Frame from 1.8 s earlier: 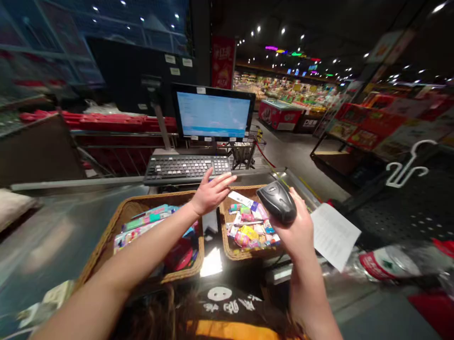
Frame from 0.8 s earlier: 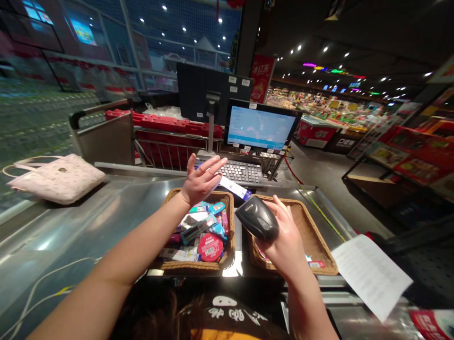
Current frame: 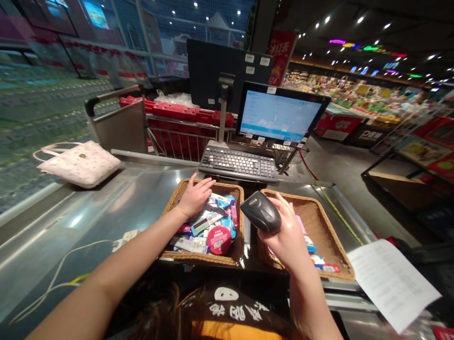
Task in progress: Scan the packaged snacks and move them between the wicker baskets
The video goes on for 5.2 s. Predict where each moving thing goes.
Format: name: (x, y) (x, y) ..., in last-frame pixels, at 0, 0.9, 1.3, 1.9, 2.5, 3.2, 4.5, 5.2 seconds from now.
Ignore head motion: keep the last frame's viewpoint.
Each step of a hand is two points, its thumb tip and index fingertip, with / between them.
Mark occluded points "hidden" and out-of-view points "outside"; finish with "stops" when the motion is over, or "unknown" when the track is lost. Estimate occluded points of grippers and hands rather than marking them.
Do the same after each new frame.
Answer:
black barcode scanner: (261, 212) (274, 209) (356, 227) (386, 239) (380, 235) (371, 230) (346, 213) (279, 195)
blue and red candy stick pack: hidden hidden hidden hidden hidden hidden (293, 192) (250, 172)
left hand: (209, 193)/(210, 198) (222, 203)/(225, 199) (284, 229)/(289, 223) (306, 263)/(317, 268) (286, 246)/(302, 246) unknown
right hand: (263, 227)/(260, 209) (276, 223)/(274, 206) (343, 238)/(358, 221) (373, 248)/(390, 233) (369, 245)/(383, 230) (361, 240)/(374, 226) (341, 226)/(348, 209) (281, 211)/(279, 193)

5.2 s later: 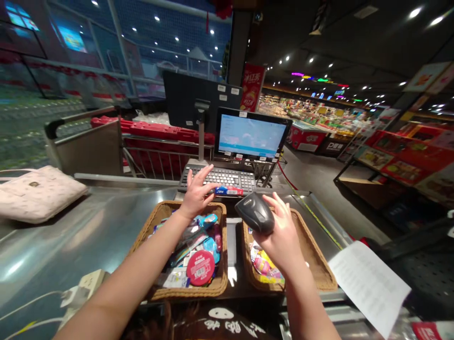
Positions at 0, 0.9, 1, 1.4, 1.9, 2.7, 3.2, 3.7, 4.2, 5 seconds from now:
black barcode scanner: (255, 212) (221, 228) (221, 228) (219, 231) (220, 229) (295, 229) (326, 231) (334, 229) (326, 221) (328, 223)
blue and red candy stick pack: (229, 191) (194, 199) (192, 201) hidden hidden hidden hidden hidden hidden hidden
left hand: (214, 191)/(219, 187) (177, 201)/(184, 196) (175, 204)/(182, 200) (171, 227)/(178, 223) (191, 245)/(190, 246) (240, 238)/(247, 226) (273, 242)/(273, 240) (271, 238)/(272, 241) (267, 242)/(266, 236) (268, 242)/(271, 239)
right hand: (259, 228)/(255, 211) (225, 244)/(221, 226) (224, 244)/(220, 226) (222, 247)/(219, 226) (222, 244)/(219, 225) (292, 242)/(296, 221) (320, 242)/(327, 225) (329, 240)/(335, 223) (322, 232)/(327, 217) (323, 234)/(329, 219)

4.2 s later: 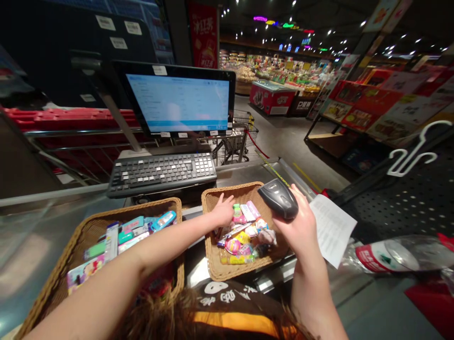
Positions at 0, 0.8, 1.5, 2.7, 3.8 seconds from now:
black barcode scanner: (278, 198) (281, 200) (272, 201) (186, 234) (150, 249)
white candy stick pack with dark blue end: hidden hidden (232, 204) (129, 199) (117, 236)
left hand: (233, 225)/(233, 218) (235, 224)/(239, 220) (220, 206)/(220, 202) (124, 203)/(130, 192) (116, 237)/(122, 229)
right hand: (275, 211)/(279, 193) (276, 213)/(282, 194) (268, 214)/(272, 194) (192, 251)/(178, 230) (156, 268)/(149, 250)

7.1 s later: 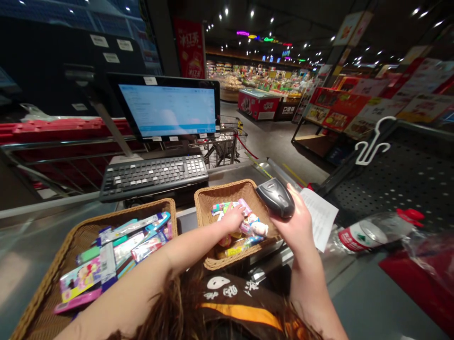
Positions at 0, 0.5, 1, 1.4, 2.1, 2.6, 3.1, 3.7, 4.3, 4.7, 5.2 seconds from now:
black barcode scanner: (276, 198) (270, 197) (244, 193) (192, 208) (146, 231) (131, 240) (121, 247) (123, 249) (201, 228) (250, 216) (266, 208)
small pink and blue candy tube: hidden (241, 203) (210, 180) (162, 169) (124, 177) (109, 198) (94, 232) (91, 250) (86, 244) stops
left hand: (243, 232)/(245, 223) (234, 209)/(238, 200) (197, 185)/(201, 175) (145, 177)/(148, 164) (99, 189)/(104, 175) (87, 212)/(90, 198) (72, 248)/(73, 236) (71, 253)/(81, 246) (178, 227)/(183, 218) (228, 232)/(241, 219) unknown
right hand: (269, 210)/(276, 192) (264, 209)/(271, 190) (240, 206)/(244, 183) (195, 221)/(187, 199) (155, 246)/(136, 226) (137, 257)/(122, 236) (128, 265)/(116, 244) (128, 267)/(117, 245) (202, 244)/(200, 222) (248, 230)/(252, 209) (263, 222)/(266, 203)

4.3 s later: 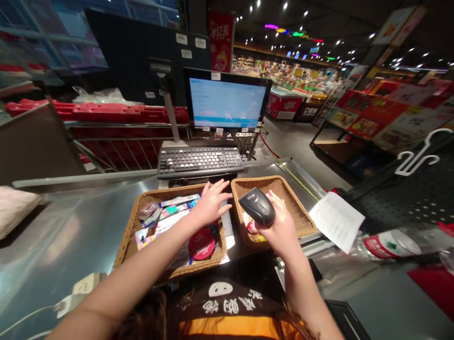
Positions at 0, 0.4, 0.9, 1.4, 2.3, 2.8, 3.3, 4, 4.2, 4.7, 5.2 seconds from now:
black barcode scanner: (258, 207) (299, 204) (312, 200) (315, 198) (316, 199) (315, 199) (312, 198) (310, 191) (309, 190) (310, 190) (314, 192)
white egg-shaped candy: hidden hidden hidden hidden hidden hidden hidden (272, 215) (272, 215) (272, 215) (262, 198)
left hand: (229, 205)/(232, 199) (265, 218)/(277, 209) unknown
right hand: (258, 221)/(257, 202) (297, 216)/(301, 198) (309, 211)/(312, 195) (311, 209)/(315, 194) (313, 212)/(316, 196) (312, 210)/(316, 195) (308, 209)/(311, 193) (306, 200)/(310, 186) (306, 200)/(310, 185) (305, 199)/(311, 185) (311, 201)/(314, 186)

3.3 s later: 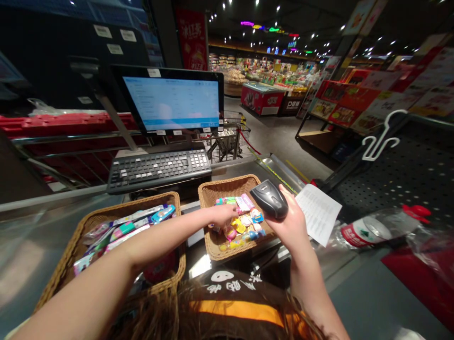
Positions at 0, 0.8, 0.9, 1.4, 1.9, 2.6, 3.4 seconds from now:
black barcode scanner: (269, 200) (268, 192) (268, 191) (268, 191) (270, 192) (224, 200) (138, 237)
white egg-shaped candy: hidden (243, 219) (243, 219) (243, 219) (225, 204) (183, 168) (102, 212)
left hand: (225, 233)/(236, 222) (239, 218)/(245, 213) unknown
right hand: (266, 213)/(268, 194) (264, 203)/(267, 187) (264, 202)/(268, 185) (264, 201)/(269, 185) (267, 204)/(270, 187) (222, 214)/(220, 189) (144, 253)/(135, 235)

